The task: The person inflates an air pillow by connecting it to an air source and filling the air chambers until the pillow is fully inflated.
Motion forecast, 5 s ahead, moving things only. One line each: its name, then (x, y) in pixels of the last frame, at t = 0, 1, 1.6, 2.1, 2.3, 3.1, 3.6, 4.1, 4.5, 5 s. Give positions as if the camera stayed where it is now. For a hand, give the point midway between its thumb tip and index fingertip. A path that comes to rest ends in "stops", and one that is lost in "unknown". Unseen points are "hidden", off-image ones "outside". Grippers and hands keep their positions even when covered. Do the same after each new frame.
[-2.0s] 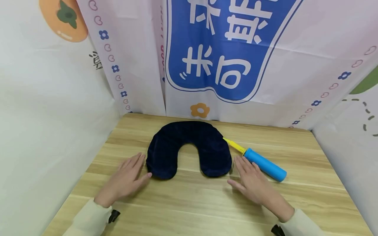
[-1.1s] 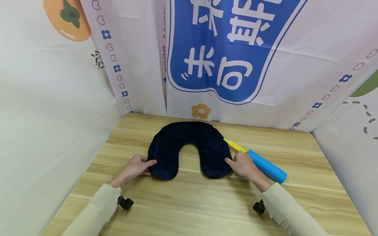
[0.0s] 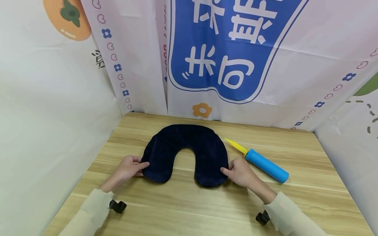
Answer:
navy U-shaped air pillow: (187, 137) (187, 140) (192, 141) (199, 145) (199, 146) (205, 153) (207, 157) (207, 158) (202, 176) (200, 179)
left hand: (143, 165) (139, 172) (139, 160) (139, 155) (138, 160) (146, 144) (149, 168) (153, 181) (149, 160) (142, 175)
right hand: (220, 172) (218, 161) (217, 168) (217, 170) (218, 158) (219, 173) (219, 164) (218, 158) (218, 179) (218, 163)

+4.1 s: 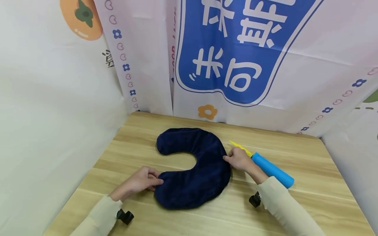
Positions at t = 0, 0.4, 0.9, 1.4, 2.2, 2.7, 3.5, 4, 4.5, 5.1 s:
navy U-shaped air pillow: (211, 159) (206, 177) (204, 180) (199, 169) (196, 165) (195, 166) (197, 162) (197, 157) stops
left hand: (158, 180) (154, 160) (147, 174) (146, 152) (150, 154) (177, 182) (183, 179) (183, 168) (185, 168) (186, 166)
right hand: (222, 160) (222, 181) (223, 165) (220, 158) (213, 170) (199, 188) (189, 188) (187, 172) (189, 171) (191, 170)

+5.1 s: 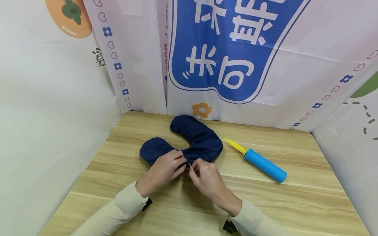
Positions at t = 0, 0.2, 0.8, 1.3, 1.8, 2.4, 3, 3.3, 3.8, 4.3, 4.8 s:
navy U-shaped air pillow: (193, 155) (193, 155) (189, 156) (188, 157) (184, 159) (180, 160) (180, 162) (179, 162) (178, 162) (178, 165) (178, 168)
left hand: (181, 164) (181, 165) (175, 165) (188, 169) (191, 167) (182, 169) (191, 167) (191, 168) (190, 171) (183, 181) (163, 184)
right hand: (186, 169) (188, 169) (203, 167) (200, 168) (200, 170) (204, 165) (204, 167) (208, 164) (211, 156) (210, 160) (201, 162)

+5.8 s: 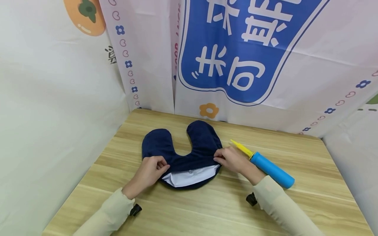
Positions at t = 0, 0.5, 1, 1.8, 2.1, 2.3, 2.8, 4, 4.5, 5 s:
blue hand pump with yellow nozzle: (267, 167) (267, 167) (267, 167) (267, 167) (268, 167) (268, 166) (267, 165) (247, 161) (231, 166) (232, 166)
left hand: (163, 167) (173, 168) (186, 171) (185, 172) (185, 172) (185, 172) (187, 175) (184, 165) (184, 160) (185, 160)
right hand: (209, 159) (207, 159) (211, 159) (271, 172) (271, 172) (266, 171) (266, 167) (250, 166) (230, 168) (230, 168)

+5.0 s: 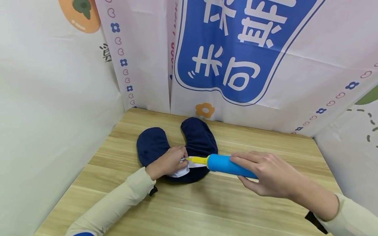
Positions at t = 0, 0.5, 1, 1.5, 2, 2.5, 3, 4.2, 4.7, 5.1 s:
navy U-shaped air pillow: (181, 163) (182, 162) (183, 161) (182, 161) (181, 161) (180, 161) (179, 161) (179, 161) (175, 156) (171, 149)
blue hand pump with yellow nozzle: (229, 165) (226, 169) (223, 175) (223, 173) (217, 175) (215, 173) (219, 175) (224, 171) (218, 170) (204, 171)
left hand: (181, 159) (183, 157) (185, 155) (184, 153) (182, 157) (183, 154) (180, 155) (181, 156) (193, 164) (189, 152)
right hand: (227, 167) (225, 172) (225, 179) (225, 179) (216, 178) (215, 176) (220, 177) (226, 174) (220, 171) (205, 177)

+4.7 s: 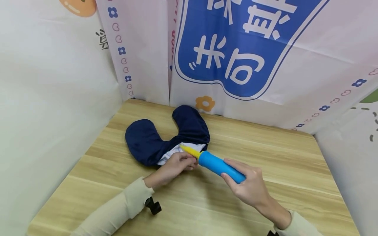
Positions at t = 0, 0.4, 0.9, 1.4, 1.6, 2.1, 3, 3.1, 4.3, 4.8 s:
navy U-shaped air pillow: (173, 150) (170, 144) (167, 142) (166, 138) (166, 138) (164, 141) stops
blue hand pump with yellow nozzle: (217, 166) (203, 167) (205, 171) (232, 186) (228, 183) (201, 167) (220, 179) (211, 173) (215, 175) (206, 169)
left hand: (191, 159) (187, 146) (184, 144) (180, 139) (180, 138) (179, 144) (182, 145) stops
right hand: (219, 167) (203, 173) (206, 178) (233, 194) (229, 191) (200, 172) (221, 185) (212, 180) (217, 181) (206, 175)

